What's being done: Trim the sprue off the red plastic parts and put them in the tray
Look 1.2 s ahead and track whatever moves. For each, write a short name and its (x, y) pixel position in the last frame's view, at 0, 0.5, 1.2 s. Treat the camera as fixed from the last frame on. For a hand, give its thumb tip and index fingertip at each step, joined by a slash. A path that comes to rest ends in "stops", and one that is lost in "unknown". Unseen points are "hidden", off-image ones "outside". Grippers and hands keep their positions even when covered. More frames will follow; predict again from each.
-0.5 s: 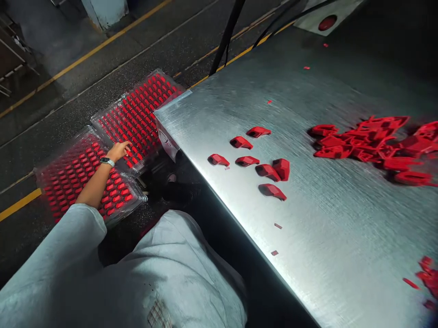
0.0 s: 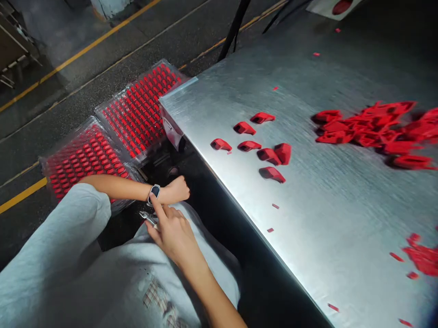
small metal cutting pliers: (149, 220) (205, 265) (248, 298)
left hand: (181, 194)/(180, 196) (192, 200)/(190, 206) (261, 171)/(264, 164)
right hand: (146, 218)/(148, 194) (193, 255)/(203, 224) (235, 282)/(237, 259)

